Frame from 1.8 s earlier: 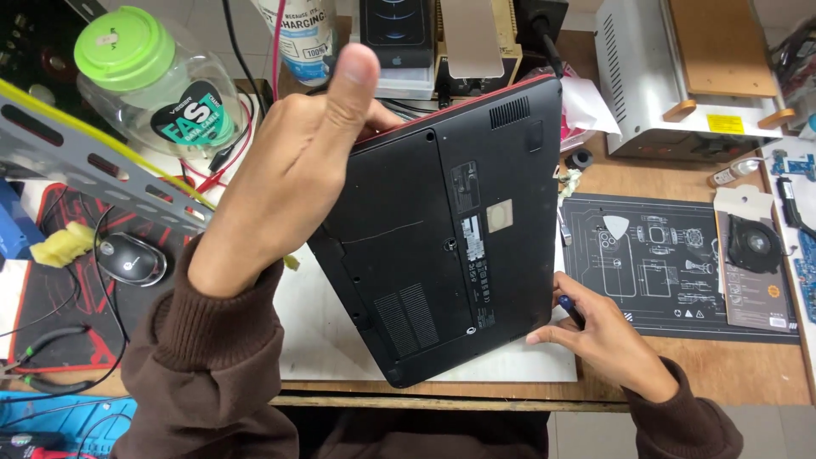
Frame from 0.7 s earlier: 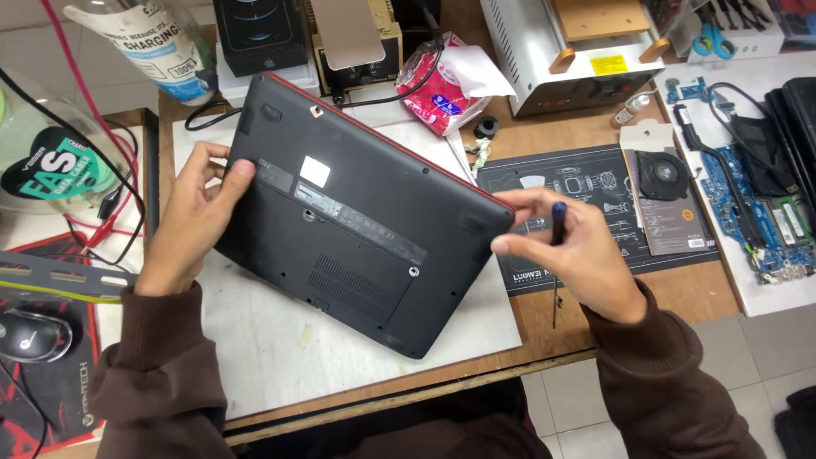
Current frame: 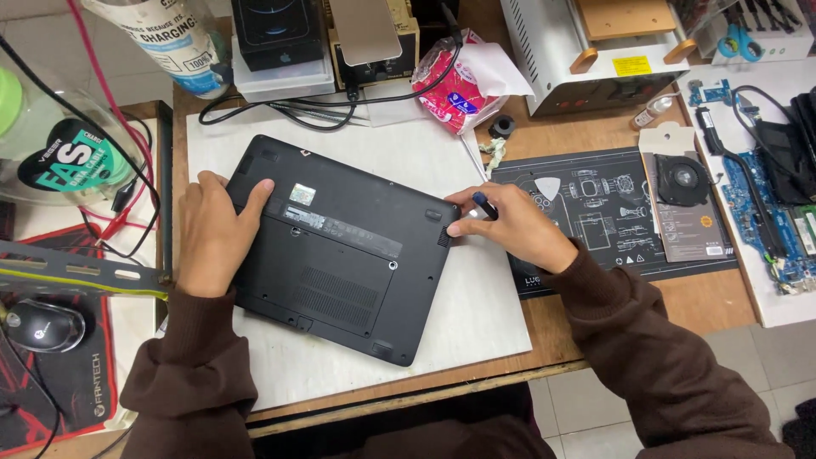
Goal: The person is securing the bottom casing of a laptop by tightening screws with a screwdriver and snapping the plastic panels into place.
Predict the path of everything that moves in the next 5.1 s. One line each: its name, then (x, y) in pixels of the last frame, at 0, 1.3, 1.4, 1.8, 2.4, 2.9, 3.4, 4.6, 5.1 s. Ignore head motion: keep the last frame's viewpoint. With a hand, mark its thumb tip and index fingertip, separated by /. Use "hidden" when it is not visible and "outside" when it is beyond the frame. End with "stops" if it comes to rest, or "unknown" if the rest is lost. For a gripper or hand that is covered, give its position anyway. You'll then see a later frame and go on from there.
screwdriver with blue and black handle: (490, 212) (678, 141) (677, 144) (664, 145) (637, 145) (576, 154) (499, 162) (478, 160) (482, 164)
tiny screw: hidden hidden hidden hidden (524, 165) (467, 179) (459, 208) hidden hidden
left hand: (263, 177)/(223, 189) (518, 193)/(519, 194) (520, 197)/(517, 197) (519, 189)/(519, 196) (525, 172)/(523, 162) (466, 179)/(463, 172) (446, 232)/(439, 207) (444, 231)/(447, 209) (446, 229)/(453, 208)
right hand: (450, 232)/(452, 198) (713, 117)/(717, 113) (717, 120)/(718, 118) (700, 123)/(705, 116) (678, 133)/(689, 123) (611, 144)/(618, 138) (508, 154)/(538, 124) (493, 137)/(504, 118) (499, 142)/(510, 125)

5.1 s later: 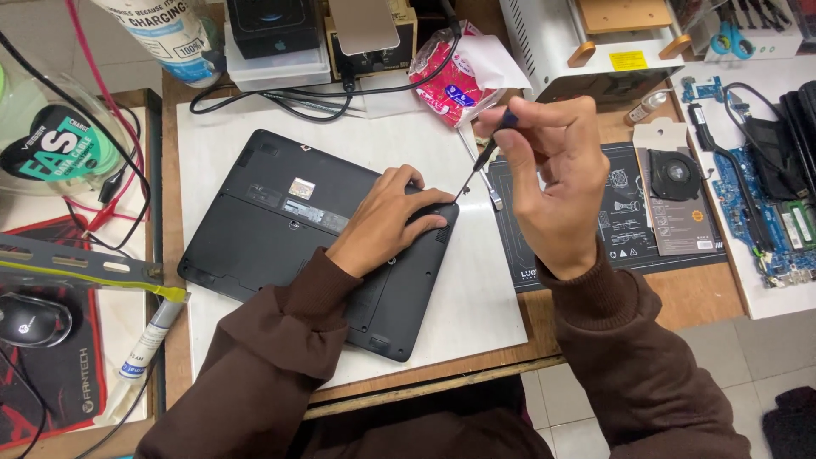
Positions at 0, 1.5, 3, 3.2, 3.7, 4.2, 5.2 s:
black laptop with red trim: (316, 240) (342, 244) (433, 240) (438, 251) (438, 205) (382, 143) (365, 190)
screwdriver with blue and black handle: (487, 152) (482, 294) (587, 136) (560, 126) (627, 124) (538, 229) (534, 186)
left hand: (446, 220)/(453, 199) (251, 151)/(233, 160) (309, 263)/(342, 209) (343, 292)/(375, 231) (342, 281)/(352, 213) (326, 250)/(308, 181) (296, 237)/(300, 198)
right hand: (504, 130)/(516, 112) (444, 302)/(443, 268) (537, 134)/(541, 152) (508, 126)/(519, 149) (552, 114)/(575, 68) (490, 205)/(467, 154) (474, 199)/(451, 168)

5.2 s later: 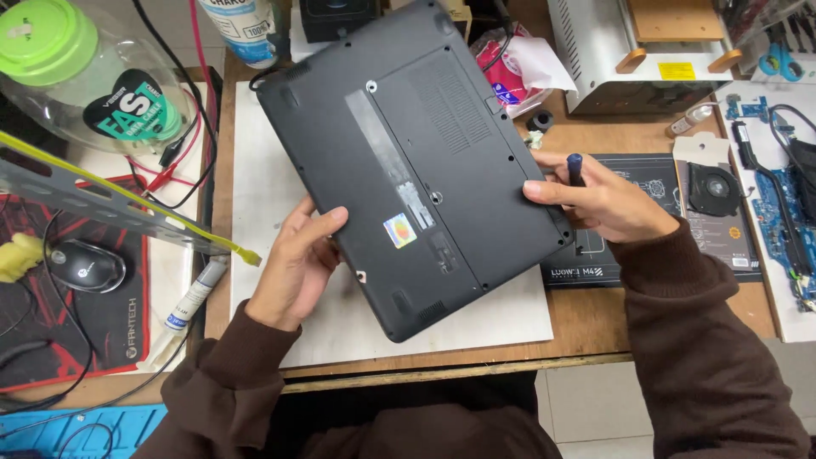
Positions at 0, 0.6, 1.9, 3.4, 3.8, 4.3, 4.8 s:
black laptop with red trim: (411, 172) (392, 230) (348, 195) (354, 188) stops
screwdriver with blue and black handle: (576, 181) (539, 183) (445, 146) (690, 158) (691, 155) (686, 149) (609, 108)
tiny screw: hidden hidden hidden hidden hidden (570, 164) (510, 153)
left hand: (347, 207)/(350, 174) (352, 256)/(368, 261) (309, 267)/(306, 241) (551, 183)/(556, 190) (556, 189)/(557, 183) (567, 165)/(566, 172) (484, 157)/(484, 133)
right hand: (516, 189)/(494, 160) (488, 196)/(478, 192) (432, 164)/(446, 152) (707, 141)/(728, 136) (714, 138)/(733, 137) (721, 140)/(733, 134) (626, 97)/(699, 51)

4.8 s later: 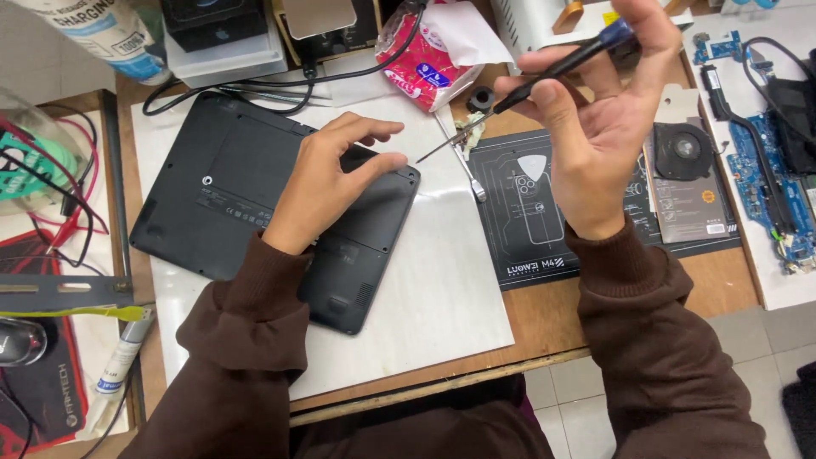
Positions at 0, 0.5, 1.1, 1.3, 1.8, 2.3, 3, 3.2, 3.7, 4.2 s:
screwdriver with blue and black handle: (523, 92) (395, 202) (397, 220) (380, 219) (373, 224) (384, 228) (377, 229) (372, 220) (443, 247) (434, 255)
tiny screw: (418, 161) (350, 253) hidden hidden hidden hidden hidden hidden hidden hidden
left hand: (404, 159)/(403, 130) (371, 160)/(380, 152) (371, 162)/(381, 152) (372, 161)/(382, 153) (372, 161)/(382, 152) (321, 136)/(343, 121) (183, 138)/(188, 123) (170, 140)/(187, 134) (158, 143)/(176, 139) (163, 123)/(172, 173)
right hand: (541, 76)/(617, 9) (414, 194)/(433, 168) (376, 234)/(420, 205) (400, 212)/(403, 187) (393, 220)/(397, 205) (409, 222)/(414, 206) (395, 220)/(421, 200) (397, 194)/(417, 179) (405, 252)/(411, 224) (399, 257)/(399, 243)

